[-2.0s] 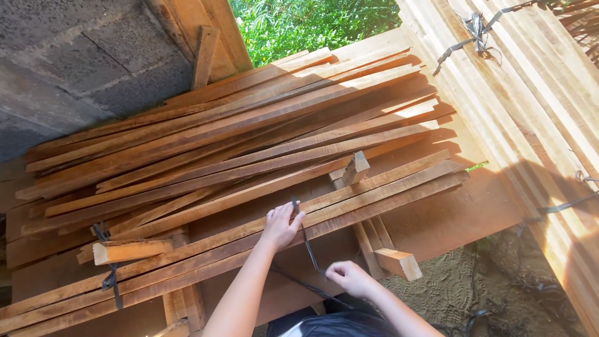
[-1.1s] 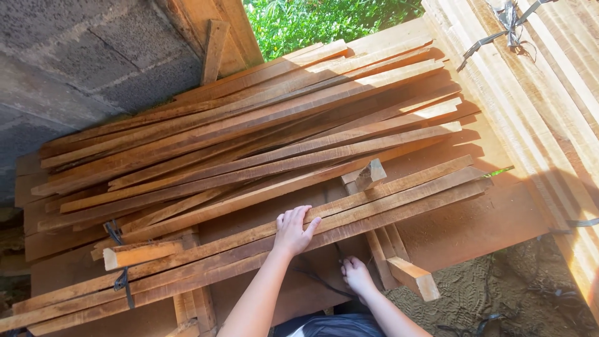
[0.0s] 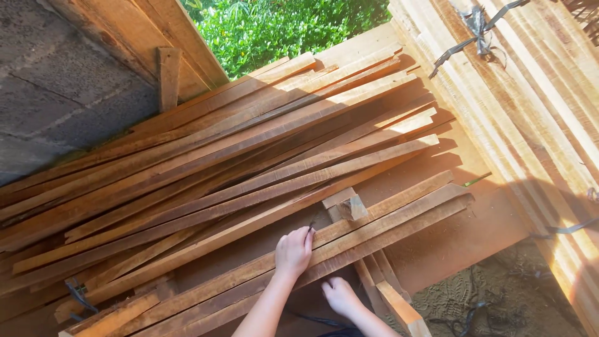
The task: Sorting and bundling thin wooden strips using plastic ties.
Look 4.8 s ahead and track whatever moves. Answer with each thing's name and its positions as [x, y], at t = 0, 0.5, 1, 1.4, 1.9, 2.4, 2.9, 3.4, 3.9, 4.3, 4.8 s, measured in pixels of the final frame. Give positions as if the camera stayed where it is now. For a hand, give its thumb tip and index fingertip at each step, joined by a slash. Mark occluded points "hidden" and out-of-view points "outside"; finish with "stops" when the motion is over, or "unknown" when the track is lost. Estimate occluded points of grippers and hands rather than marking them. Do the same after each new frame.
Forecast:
black plastic tie: [312, 227] [298, 240] [293, 210] [288, 217] [294, 216] [290, 219] [287, 223] [289, 230] stops
left hand: [311, 233]/[309, 236] [302, 226]/[302, 234] [291, 220]/[300, 229] [287, 221]/[295, 225] [294, 221]/[299, 218] [296, 229]/[302, 223] [292, 223]/[300, 229] [294, 230]/[294, 229] [295, 233]/[297, 236] [291, 226]/[295, 232] [283, 216]/[291, 222]
right hand: [325, 285]/[325, 290] [307, 232]/[294, 237] [290, 187]/[281, 186] [295, 198]/[296, 193] [292, 238]/[289, 233] [292, 234]/[292, 237] [300, 227]/[296, 234] [293, 242]/[297, 232] [304, 244]/[299, 245] [300, 242]/[295, 237] [301, 260]/[299, 258]

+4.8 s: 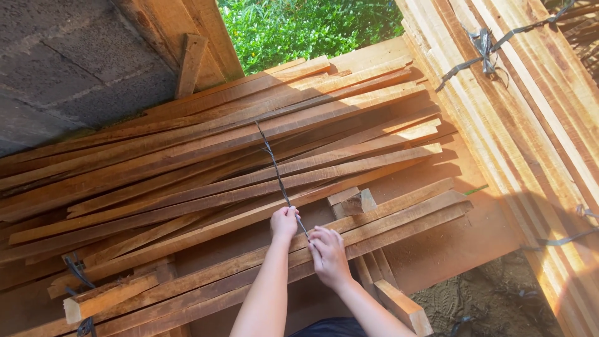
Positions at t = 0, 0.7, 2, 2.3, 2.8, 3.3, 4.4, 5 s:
black plastic tie: [299, 222] [306, 230] [312, 231] [309, 234] [313, 223] [312, 228] [300, 227] [303, 225]
left hand: [290, 207]/[297, 215] [297, 242]/[290, 233] [309, 237]/[309, 234] [306, 236]/[307, 233] [296, 217]/[299, 218] [294, 209]/[299, 211] [307, 234]/[308, 231] [305, 227]/[306, 231]
right hand: [309, 246]/[308, 245] [308, 243]/[309, 241] [317, 242]/[321, 240] [316, 244]/[320, 232] [317, 239]/[315, 239] [316, 242]/[314, 242] [310, 227]/[310, 233] [312, 242]/[306, 241]

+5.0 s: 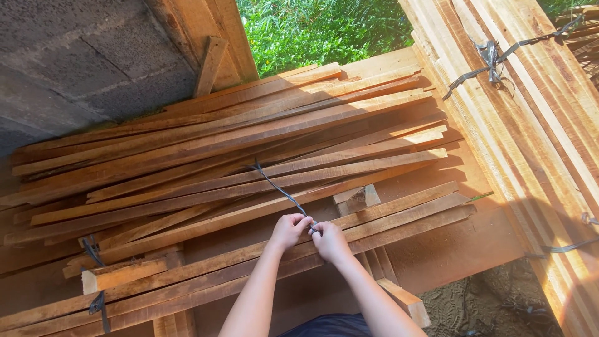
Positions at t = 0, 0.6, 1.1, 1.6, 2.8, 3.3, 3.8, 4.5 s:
left hand: [310, 220]/[311, 225] [305, 215]/[308, 224] [302, 205]/[301, 212] [298, 203]/[301, 210] [301, 240]/[292, 229] [302, 242]/[292, 230] [305, 267]/[296, 229] [301, 224]/[300, 230]
right hand: [316, 236]/[311, 234] [314, 227]/[308, 222] [311, 240]/[311, 240] stops

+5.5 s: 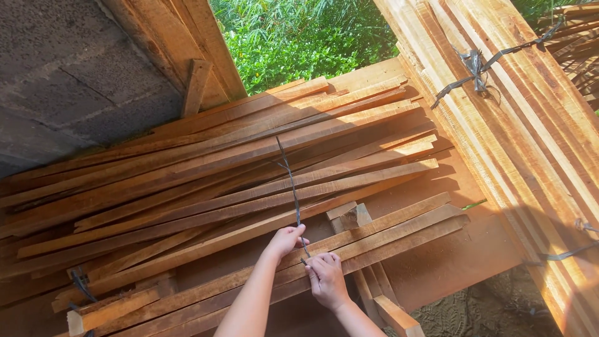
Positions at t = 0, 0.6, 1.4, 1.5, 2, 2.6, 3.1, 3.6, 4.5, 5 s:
left hand: [301, 225]/[304, 237] [303, 237]/[308, 246] [301, 229]/[307, 236] [300, 228]/[306, 237] [306, 258]/[307, 249] [289, 233]/[298, 245] [302, 237]/[308, 241] [298, 229]/[305, 233] [302, 242]/[308, 237] [308, 246]/[308, 242]
right hand: [307, 268]/[305, 267] [306, 267]/[305, 265] [309, 271]/[307, 270] [308, 271]/[307, 270] [311, 240]/[307, 245] [307, 253]/[303, 249] [306, 251]/[302, 251] [309, 262]/[304, 258] [308, 240]/[306, 241] [307, 240]/[307, 249]

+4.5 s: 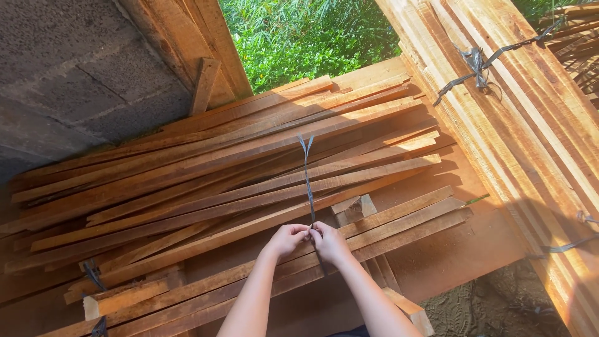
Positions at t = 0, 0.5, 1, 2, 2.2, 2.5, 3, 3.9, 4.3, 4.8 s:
black plastic tie: [313, 227] [315, 230] [313, 227] [311, 233] [312, 234] [311, 242] [312, 242] [311, 235] [311, 235] [311, 229]
left hand: [306, 234]/[312, 230] [312, 239]/[311, 236] [308, 238]/[310, 236] [306, 237]/[307, 236] [306, 237]/[309, 237] [301, 234]/[302, 234] [306, 229]/[307, 236] [306, 221]/[306, 233] [305, 219]/[306, 227] [310, 219]/[310, 222]
right hand: [312, 232]/[310, 233] [311, 232]/[311, 241] [316, 237]/[307, 233] [311, 241]/[313, 242] [312, 242]/[318, 246] [318, 253]/[324, 257] [319, 246]/[316, 248] [317, 249]/[314, 256] [320, 244]/[315, 252] [312, 235]/[312, 226]

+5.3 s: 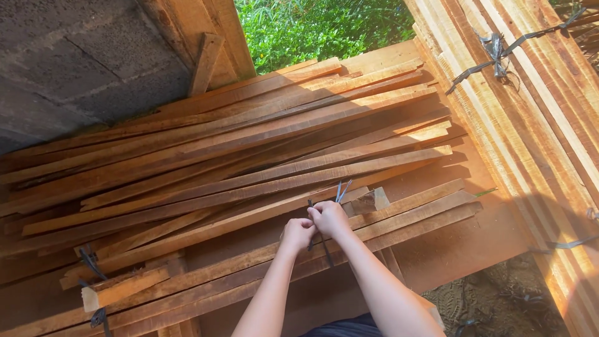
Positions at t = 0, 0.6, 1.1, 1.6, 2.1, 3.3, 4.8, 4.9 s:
black plastic tie: [318, 229] [319, 232] [315, 230] [315, 230] [315, 230] [325, 235] [339, 297] [342, 293]
bundle of thin wooden strips: [225, 277] [225, 277] [225, 277] [225, 277] [225, 277] [232, 285] [233, 325] [234, 324]
left hand: [318, 228]/[317, 230] [309, 230]/[310, 225] [276, 285]/[252, 256] [278, 283]/[252, 256] [277, 290]/[252, 256] [238, 295]/[218, 266] [297, 293]/[286, 278] [332, 281]/[318, 267]
right hand: [310, 211]/[310, 215] [319, 207]/[320, 206] [301, 265]/[321, 224] [306, 273]/[321, 225] [318, 240]/[328, 218] [258, 282]/[267, 245] [341, 307]/[334, 317] [358, 299]/[356, 294]

